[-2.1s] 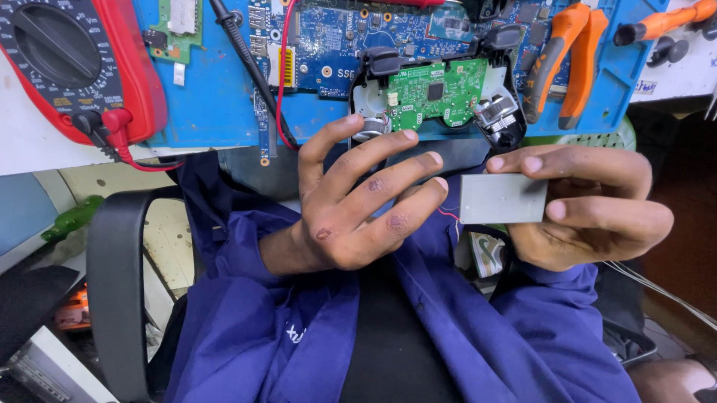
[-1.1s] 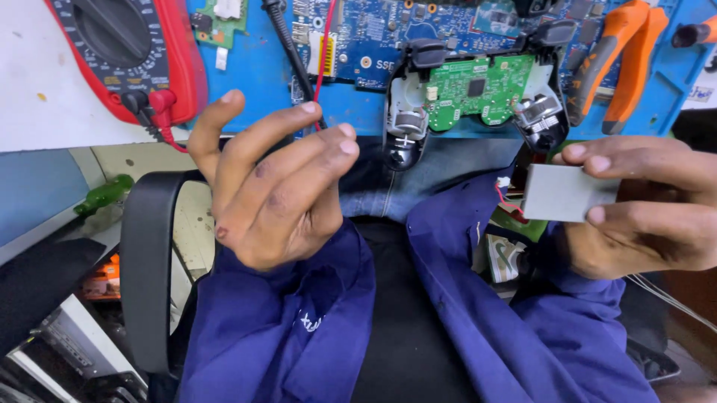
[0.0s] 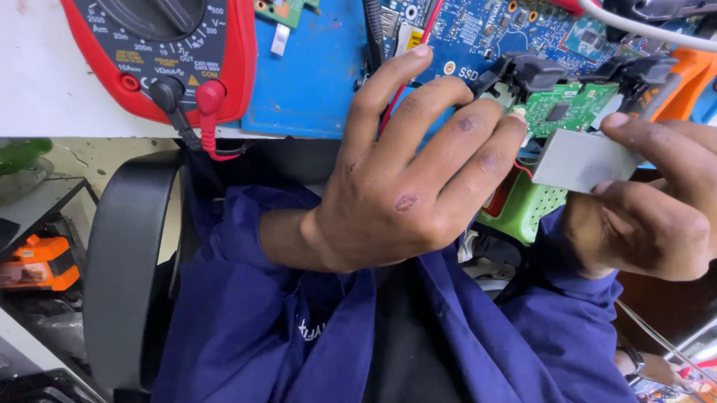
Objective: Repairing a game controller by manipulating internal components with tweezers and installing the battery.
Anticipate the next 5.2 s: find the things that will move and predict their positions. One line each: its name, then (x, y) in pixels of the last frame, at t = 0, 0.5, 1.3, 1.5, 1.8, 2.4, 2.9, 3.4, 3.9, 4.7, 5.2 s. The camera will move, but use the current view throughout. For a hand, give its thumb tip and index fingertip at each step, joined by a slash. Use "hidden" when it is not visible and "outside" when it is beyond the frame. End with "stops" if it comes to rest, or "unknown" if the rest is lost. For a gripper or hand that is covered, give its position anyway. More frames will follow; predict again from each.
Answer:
gray rectangular battery pack: (585, 163) (572, 152) (558, 144) (548, 145) (541, 141) (566, 138) (560, 138) (573, 146) (564, 145) (551, 139) (545, 156)
left hand: (503, 117)/(507, 129) (521, 108)/(517, 127) (502, 78)/(506, 110) (506, 80)/(504, 105) (513, 79)/(504, 108) (526, 80)/(521, 104) (543, 77)/(553, 88) (531, 77)/(549, 95) (501, 76)/(521, 93) (466, 87)/(467, 123) (477, 92)/(463, 134)
right hand: (607, 148)/(611, 195) (573, 161)/(602, 166) (555, 170)/(582, 163) (539, 169)/(577, 160) (521, 164)/(550, 151) (562, 156)/(554, 139) (549, 161)/(541, 139) (558, 165)/(541, 143) (548, 152)/(531, 144) (554, 160)/(550, 153) (542, 188)/(550, 177)

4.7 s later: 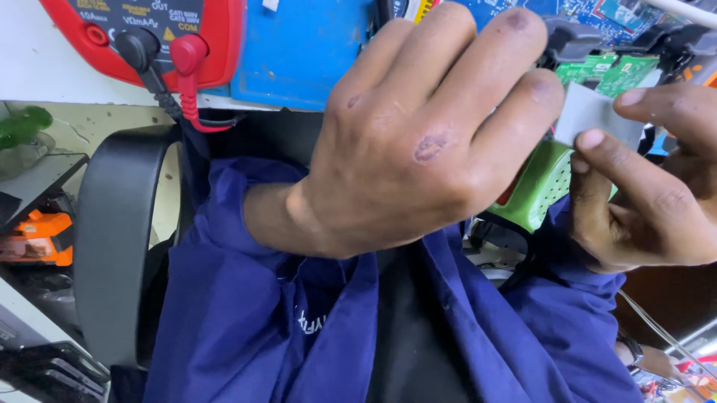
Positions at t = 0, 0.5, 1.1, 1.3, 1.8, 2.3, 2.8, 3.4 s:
gray rectangular battery pack: (598, 119) (589, 138) (601, 129) (637, 134) (613, 130) (636, 127) (609, 126) (606, 127)
left hand: (525, 44)/(515, 93) (536, 52)/(508, 107) (567, 42)/(524, 110) (647, 68)/(596, 80) (631, 34)/(596, 54) (596, 12)/(574, 46) (555, 55)/(548, 95) (518, 53)/(528, 113)
right hand: (600, 143)/(596, 135) (583, 174)/(594, 162) (595, 167)/(609, 157) (605, 151)/(617, 144) (609, 153)/(626, 146) (611, 152)/(627, 141) (610, 154)/(623, 147) (601, 154)/(615, 144)

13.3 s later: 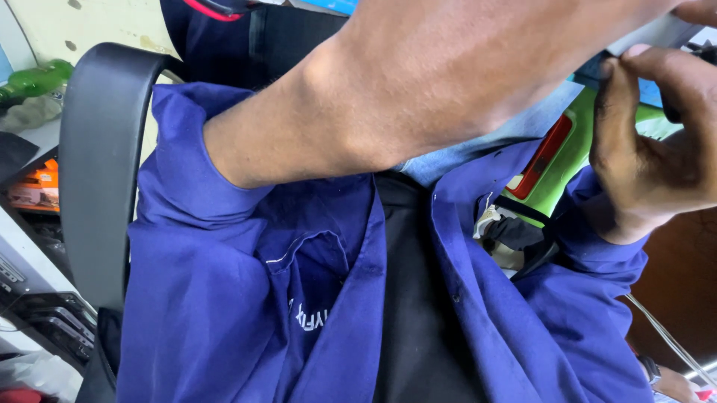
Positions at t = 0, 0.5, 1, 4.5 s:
right hand: (632, 47)/(633, 57) (632, 45)/(636, 55) (632, 43)/(618, 49) (622, 76)/outside

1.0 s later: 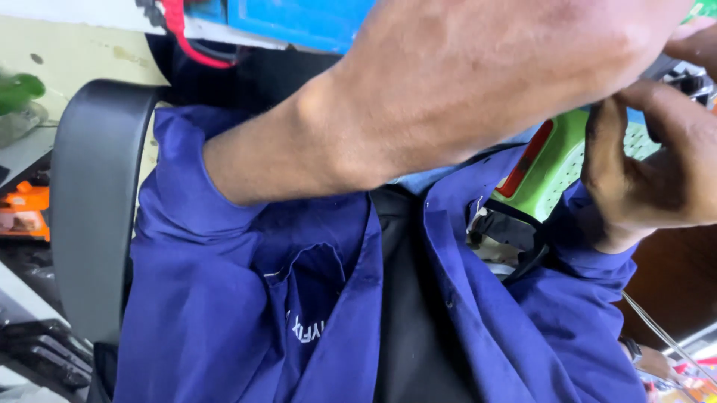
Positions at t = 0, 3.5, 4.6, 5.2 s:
gray rectangular battery pack: hidden (646, 61) (711, 27) (707, 30)
left hand: (566, 18)/outside outside (601, 66)/(623, 63) (586, 62)/(621, 55)
right hand: (619, 72)/(606, 76) (612, 104)/outside (715, 54)/(679, 38) (709, 84)/(651, 40)

